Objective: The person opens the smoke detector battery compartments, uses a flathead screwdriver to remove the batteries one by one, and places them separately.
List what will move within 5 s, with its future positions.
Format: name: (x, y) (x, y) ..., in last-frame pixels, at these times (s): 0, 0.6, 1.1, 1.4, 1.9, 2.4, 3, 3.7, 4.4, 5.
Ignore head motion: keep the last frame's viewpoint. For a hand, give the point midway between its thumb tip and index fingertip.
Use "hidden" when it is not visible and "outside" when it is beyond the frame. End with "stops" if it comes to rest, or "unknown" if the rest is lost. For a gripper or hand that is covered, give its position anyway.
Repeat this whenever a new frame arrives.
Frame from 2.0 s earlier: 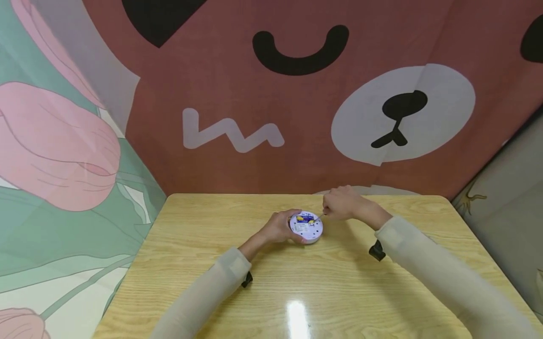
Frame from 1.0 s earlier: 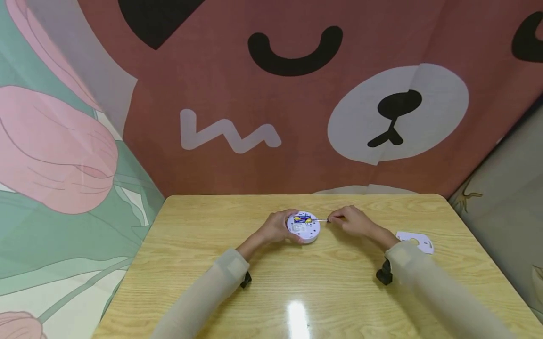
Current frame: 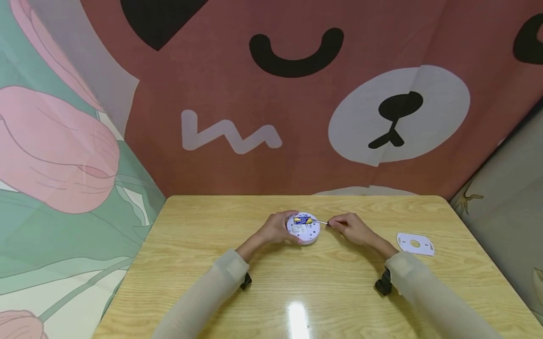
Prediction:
yellow-handled flathead screwdriver: (329, 224) (330, 223) (339, 219) (344, 213) (351, 204) (354, 199) (344, 201) (335, 206) (330, 213) (325, 215)
left hand: (303, 227) (304, 227) (302, 226) (296, 224) (292, 216) (298, 208) (305, 224) stops
right hand: (330, 225) (333, 225) (339, 219) (345, 214) (353, 206) (354, 199) (345, 203) (339, 210) (334, 215) (334, 212)

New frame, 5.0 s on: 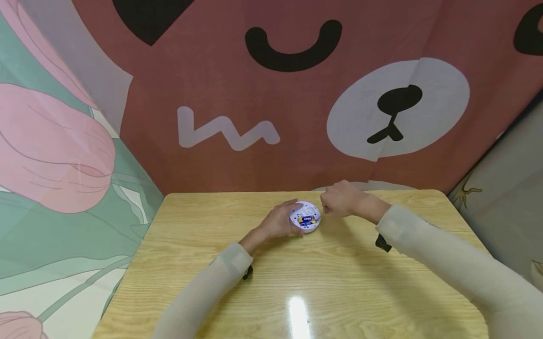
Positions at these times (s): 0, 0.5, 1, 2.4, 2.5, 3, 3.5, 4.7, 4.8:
yellow-handled flathead screwdriver: (324, 211) hidden hidden (332, 220) (332, 220) (330, 220) (330, 220) (341, 215) (346, 214)
right hand: (333, 208) (326, 209) (325, 211) (333, 219) (333, 219) (333, 221) (332, 221) (342, 217) (343, 217)

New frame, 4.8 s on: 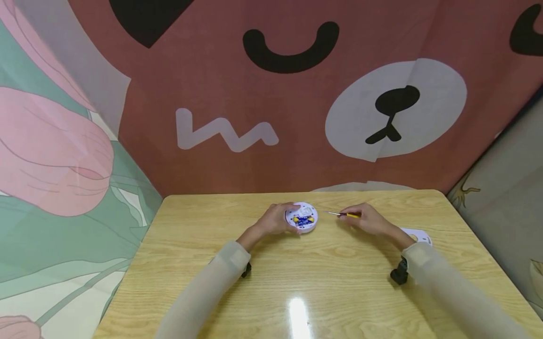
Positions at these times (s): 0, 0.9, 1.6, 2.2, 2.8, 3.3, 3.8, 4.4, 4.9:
yellow-handled flathead screwdriver: (344, 215) (361, 207) (371, 198) (372, 200) stops
right hand: (342, 218) (358, 211) (366, 201) (367, 204) (367, 204) (368, 202) (364, 200) (350, 200) (337, 205)

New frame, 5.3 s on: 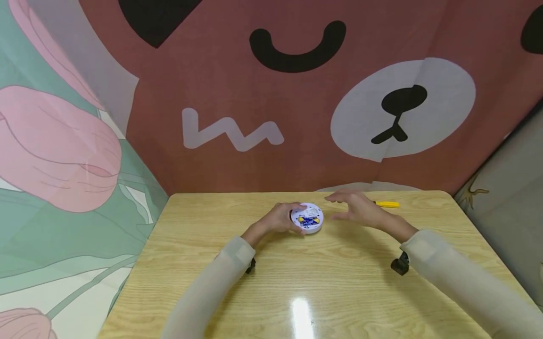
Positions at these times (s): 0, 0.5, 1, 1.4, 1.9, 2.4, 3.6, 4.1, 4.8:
blue and yellow battery: (311, 221) (311, 221) (312, 222) (312, 222) (312, 223) (313, 224) (325, 216) (336, 215) (356, 211)
right hand: (330, 210) (318, 219) (313, 221) (312, 224) (312, 225) (313, 226) (323, 220) (335, 217) (357, 213)

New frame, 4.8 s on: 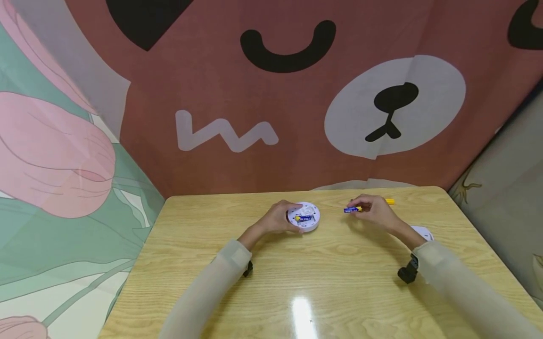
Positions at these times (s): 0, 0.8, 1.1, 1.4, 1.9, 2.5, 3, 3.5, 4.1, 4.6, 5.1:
blue and yellow battery: (352, 209) (371, 206) (377, 206) (379, 209) stops
right hand: (352, 211) (372, 207) (377, 208) (379, 210) (380, 211) (381, 211) (382, 208) (375, 202) (356, 201) (342, 203) (329, 206)

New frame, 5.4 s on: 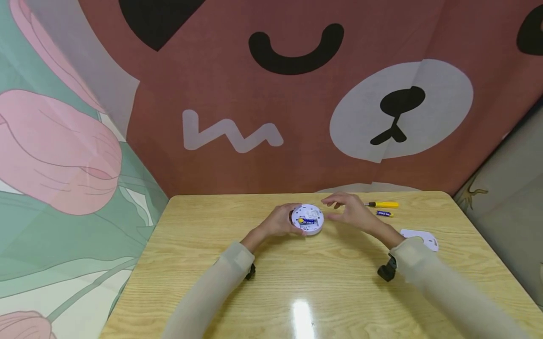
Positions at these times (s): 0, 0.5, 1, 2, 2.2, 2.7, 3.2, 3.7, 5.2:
blue and yellow battery: (307, 220) (307, 220) (307, 220) (309, 219) (309, 220) (310, 218) (314, 216) (322, 214) (367, 206)
right hand: (326, 210) (315, 215) (309, 219) (303, 223) (304, 223) (304, 221) (309, 218) (318, 216) (362, 208)

